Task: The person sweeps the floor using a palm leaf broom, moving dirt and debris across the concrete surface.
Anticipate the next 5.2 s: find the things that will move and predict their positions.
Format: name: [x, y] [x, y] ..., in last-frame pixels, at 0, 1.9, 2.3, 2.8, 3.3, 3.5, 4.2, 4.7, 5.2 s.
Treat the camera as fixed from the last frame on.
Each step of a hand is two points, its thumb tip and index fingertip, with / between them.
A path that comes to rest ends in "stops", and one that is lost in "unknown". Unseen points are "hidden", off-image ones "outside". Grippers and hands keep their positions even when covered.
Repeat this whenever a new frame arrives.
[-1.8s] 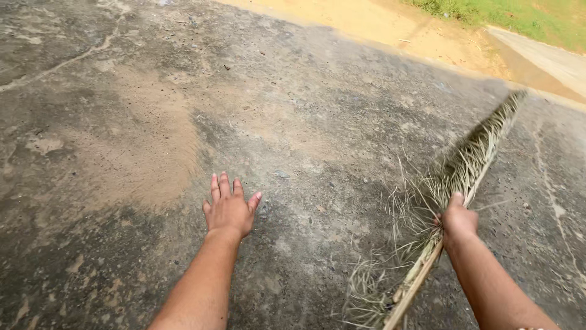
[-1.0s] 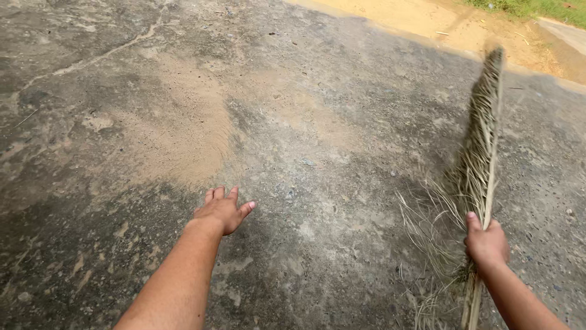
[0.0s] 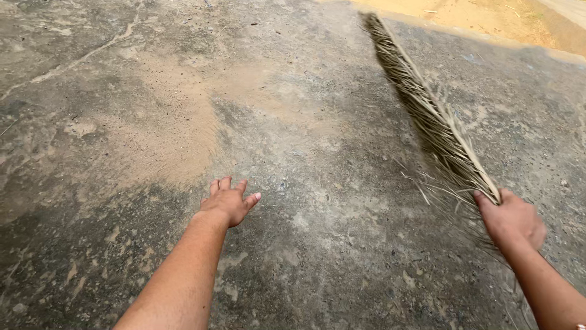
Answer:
dried palm leaf broom: [440, 133] [478, 195] [318, 174] [461, 186] [277, 163] [249, 127] [139, 185] [147, 262] [168, 271]
left hand: [259, 196]/[244, 179] [279, 181]/[267, 158] [274, 184]/[259, 160] [258, 186]/[241, 168] [259, 176]/[246, 166] [264, 153]/[241, 137] [118, 209]/[107, 202] [115, 277]/[120, 252] [157, 270]/[162, 246]
right hand: [476, 198]/[490, 212] [494, 262]/[527, 285] [350, 213]/[375, 218] [468, 232]/[490, 260] [289, 212]/[301, 228] [239, 204]/[253, 196] [329, 171]/[329, 173] [320, 148]/[310, 162] [289, 155]/[284, 174]

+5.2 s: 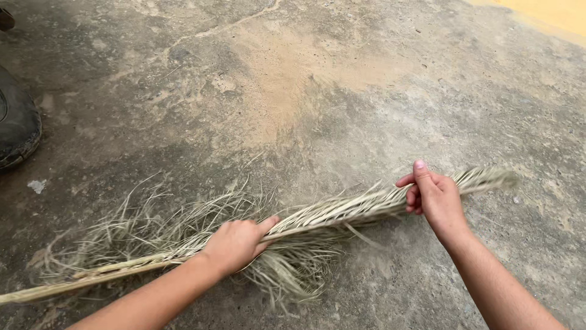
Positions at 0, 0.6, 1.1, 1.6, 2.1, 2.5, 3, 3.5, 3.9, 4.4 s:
dried palm leaf broom: [270, 238] [314, 116] [271, 230] [279, 169] [271, 194] [283, 92] [313, 113] [291, 174] [282, 101] [355, 109]
left hand: [263, 234]/[270, 214] [326, 131]/[297, 129] [287, 144]/[257, 102] [212, 133]/[177, 108] [205, 134]/[170, 108] [171, 162]/[140, 137] [199, 156]/[173, 125] [229, 131]/[210, 92] [234, 104]/[218, 63] [246, 101]/[231, 65]
right hand: [419, 167]/[402, 184] [328, 201]/[348, 178] [340, 248]/[353, 238] [339, 202]/[358, 199] [350, 214]/[364, 199] [326, 126]/[351, 131] [357, 136]/[379, 150] [345, 176]/[362, 177] [329, 146]/[339, 165] [397, 128]/[400, 154]

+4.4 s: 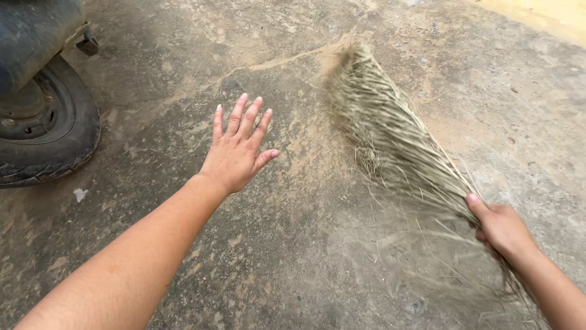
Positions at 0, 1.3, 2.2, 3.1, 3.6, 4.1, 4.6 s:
dried palm leaf broom: [412, 160] [456, 246] [427, 216] [491, 170] [462, 160] [445, 191] [409, 275]
left hand: [278, 150]/[268, 109] [279, 136]/[249, 118] [318, 155]/[303, 133] [300, 149]/[290, 124] [312, 153]/[303, 123] [318, 150]/[309, 122] [320, 150]/[310, 122]
right hand: [465, 195]/[464, 226] outside [485, 271]/[485, 251] [523, 253]/[553, 262] [484, 215]/[510, 228] [480, 228]/[506, 247] [490, 294]/[497, 314]

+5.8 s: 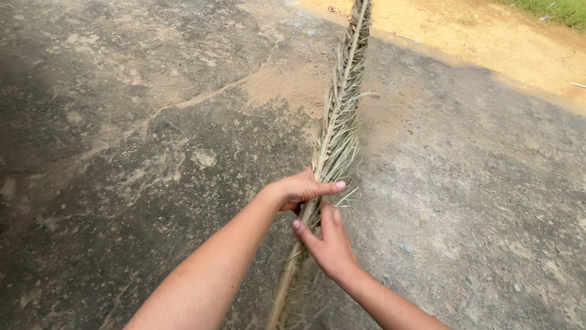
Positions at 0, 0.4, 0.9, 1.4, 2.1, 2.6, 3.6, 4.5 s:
dried palm leaf broom: [330, 151] [345, 212] [227, 145] [275, 235] [385, 145] [444, 167] [549, 206] outside
left hand: [326, 181]/[314, 171] [338, 223]/[323, 219] [231, 157]/[217, 175] [262, 228]/[242, 233] [360, 155]/[341, 131] [356, 177]/[339, 149] [467, 186]/[455, 152] [501, 202]/[490, 171]
right hand: [305, 218]/[325, 197] [390, 163]/[389, 153] [449, 166]/[448, 161] [427, 177]/[423, 173] [395, 199]/[400, 198] unknown

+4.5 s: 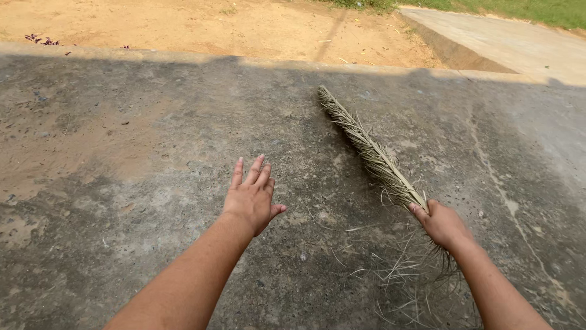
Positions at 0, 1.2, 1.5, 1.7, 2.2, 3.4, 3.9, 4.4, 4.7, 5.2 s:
dried palm leaf broom: [385, 170] [321, 182] [210, 158] [196, 152] [240, 239] [185, 201] [20, 183] [96, 219] [59, 168] [346, 161]
left hand: [287, 207]/[273, 177] [185, 197]/[169, 182] [243, 180]/[237, 189] [218, 174]/[211, 177] [212, 245]/[211, 241] [128, 268]/[128, 254] [13, 223]/outside [24, 280]/[39, 243] [42, 218]/[24, 192] [271, 190]/[270, 167]
right hand: [415, 211]/[430, 222] [307, 228]/[320, 236] [224, 223]/[244, 223] [188, 214]/[200, 214] [264, 185]/[280, 171] [230, 196]/[240, 192] [261, 264]/[263, 253] [244, 250]/[248, 241] [233, 257]/[245, 241] [356, 197]/[365, 207]

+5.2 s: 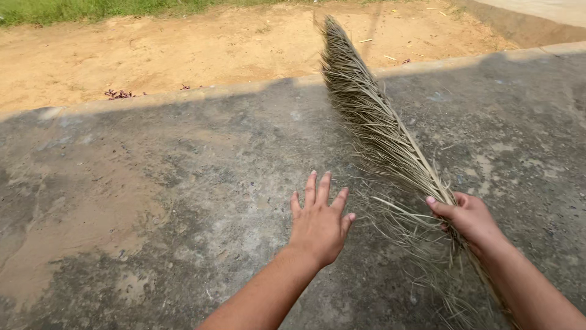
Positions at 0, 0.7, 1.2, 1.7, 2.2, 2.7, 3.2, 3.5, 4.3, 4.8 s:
dried palm leaf broom: [407, 165] [485, 175] [526, 176] [450, 188] outside [466, 177] [570, 175] [422, 152] [238, 140] [395, 152]
left hand: [353, 213]/[343, 186] [372, 242]/[373, 212] [380, 217]/[383, 192] [356, 187]/[352, 160] [307, 175]/[305, 150] [329, 178]/[328, 153] [355, 187]/[359, 167] [335, 179]/[340, 161] [188, 199]/[182, 180] [171, 199]/[164, 182]
right hand: [427, 203]/[434, 211] [479, 205]/[483, 222] [561, 226]/[576, 258] [485, 234]/[509, 256] [575, 208]/outside [486, 211]/[491, 221] [582, 201]/outside [457, 156]/[461, 161] [269, 156]/[273, 168] [410, 160]/[408, 185]

